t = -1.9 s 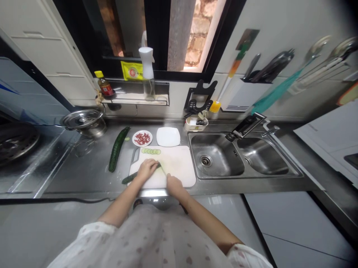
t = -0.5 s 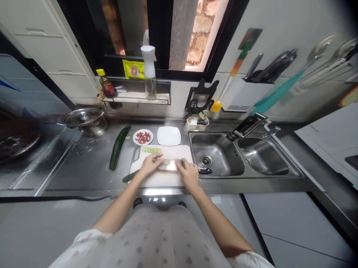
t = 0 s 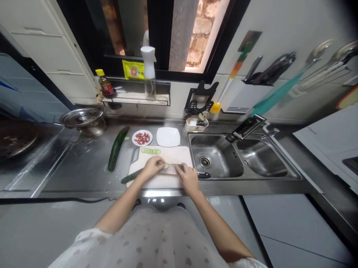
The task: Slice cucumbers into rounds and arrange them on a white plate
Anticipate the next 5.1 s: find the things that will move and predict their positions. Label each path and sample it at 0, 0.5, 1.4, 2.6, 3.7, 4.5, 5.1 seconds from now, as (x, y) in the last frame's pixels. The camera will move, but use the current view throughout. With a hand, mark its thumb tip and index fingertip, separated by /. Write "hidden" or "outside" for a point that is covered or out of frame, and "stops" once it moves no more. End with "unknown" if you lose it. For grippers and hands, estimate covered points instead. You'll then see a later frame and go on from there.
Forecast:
cleaver with black handle: (180, 170) (182, 170) (180, 169) (182, 168) (165, 167) (163, 166) (162, 166)
round cucumber slice: (166, 166) (160, 154) (161, 151) stops
left hand: (164, 164)/(164, 163) (157, 154)/(159, 152) (157, 151)/(159, 151) (156, 151)/(157, 150) (156, 165)/(158, 163) stops
right hand: (182, 173)/(175, 166) (186, 176)/(182, 169) (185, 174)/(181, 168) (186, 172)/(183, 168) (168, 171)/(167, 170) (166, 171)/(164, 168) (166, 172)/(163, 168)

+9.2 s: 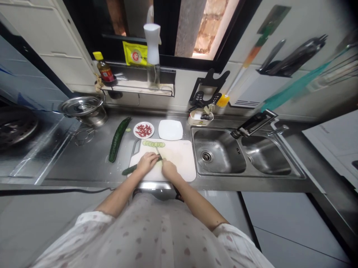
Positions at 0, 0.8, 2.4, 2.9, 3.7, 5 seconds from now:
cleaver with black handle: (162, 159) (161, 159) (163, 160) (164, 165) (178, 167) (183, 169)
round cucumber slice: hidden hidden hidden hidden (170, 160) (163, 148)
left hand: (157, 159)/(160, 157) (157, 159)/(160, 157) (158, 158)/(160, 157) (158, 158)/(160, 157) (155, 154)/(156, 152) (161, 147)/(161, 147)
right hand: (164, 166)/(163, 161) (163, 164)/(161, 161) (165, 167)/(163, 162) (168, 173)/(166, 169) (181, 169)/(176, 163) (187, 172)/(185, 173)

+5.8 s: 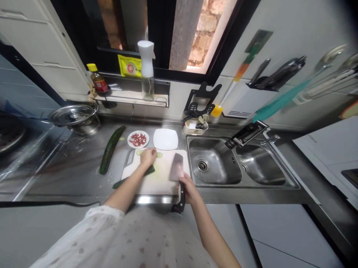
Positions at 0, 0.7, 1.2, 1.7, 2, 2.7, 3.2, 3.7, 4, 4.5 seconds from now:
cleaver with black handle: (180, 177) (184, 176) (179, 175) (179, 175) (177, 176) (180, 179) (180, 177) (174, 178) (166, 181) (161, 184)
partly cut cucumber: (134, 176) (135, 176) (121, 165) (117, 166) (116, 167) stops
round cucumber slice: (159, 155) (158, 155) (158, 155) (158, 155) (158, 155) (158, 155) (159, 155) (151, 165) (145, 166) (145, 166)
left hand: (155, 153)/(155, 152) (142, 177)/(145, 168) (128, 163)/(124, 156) (125, 161)/(120, 157) (125, 162)/(118, 157) (155, 157)/(156, 153) (158, 155)/(159, 154) (151, 165)/(149, 164) (144, 166)/(144, 164) (141, 164)/(140, 162)
right hand: (177, 177)/(177, 173) (181, 173)/(179, 174) (179, 177)/(180, 181) (178, 176)/(180, 179) (176, 177)/(179, 180) (179, 180)/(181, 181) (179, 180)/(181, 180) (175, 181)/(176, 183) (169, 186)/(169, 187) (165, 189)/(166, 190)

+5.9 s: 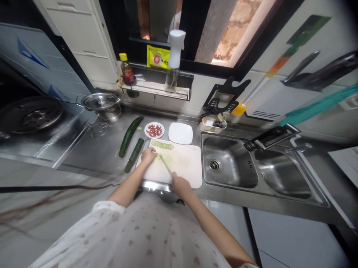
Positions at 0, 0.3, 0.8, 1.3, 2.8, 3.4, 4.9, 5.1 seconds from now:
cleaver with black handle: (170, 172) (170, 171) (171, 175) (169, 171) (170, 170) (174, 177) (186, 176) (186, 176)
round cucumber slice: (159, 156) (159, 156) (159, 156) (159, 156) (159, 156) (159, 156) (153, 149) (153, 149)
left hand: (156, 154)/(155, 152) (157, 154)/(155, 152) (156, 154)/(155, 152) (156, 153)/(155, 152) (157, 154)/(155, 152) (157, 154)/(156, 153) (150, 149)/(151, 149) (150, 149)/(151, 150)
right hand: (175, 183)/(173, 177) (174, 179)/(172, 175) (176, 183)/(174, 178) (174, 180)/(172, 176) (175, 180)/(172, 176) (180, 189)/(178, 184) (188, 181)/(187, 181) (188, 181)/(187, 182)

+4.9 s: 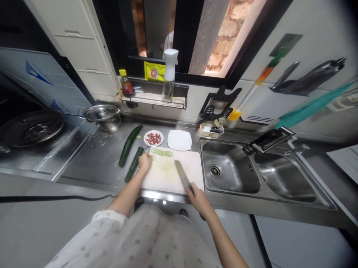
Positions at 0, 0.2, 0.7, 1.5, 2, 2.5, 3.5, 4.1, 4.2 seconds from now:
cleaver with black handle: (186, 183) (186, 183) (186, 183) (190, 185) (190, 184) (189, 184) (177, 187) stops
round cucumber slice: (171, 154) (171, 154) (171, 154) (171, 154) (171, 155) (167, 164) (161, 166) stops
left hand: (150, 157)/(150, 157) (150, 157)/(150, 158) (150, 157)/(150, 157) (167, 157)/(168, 153) (169, 154)/(170, 153) (166, 163)/(166, 161) (156, 165)/(158, 164) stops
right hand: (189, 188)/(188, 189) (189, 188)/(188, 190) (189, 189)/(188, 190) (192, 189)/(191, 191) (192, 190)/(192, 192) (192, 190)/(190, 192) (181, 195)/(181, 194) stops

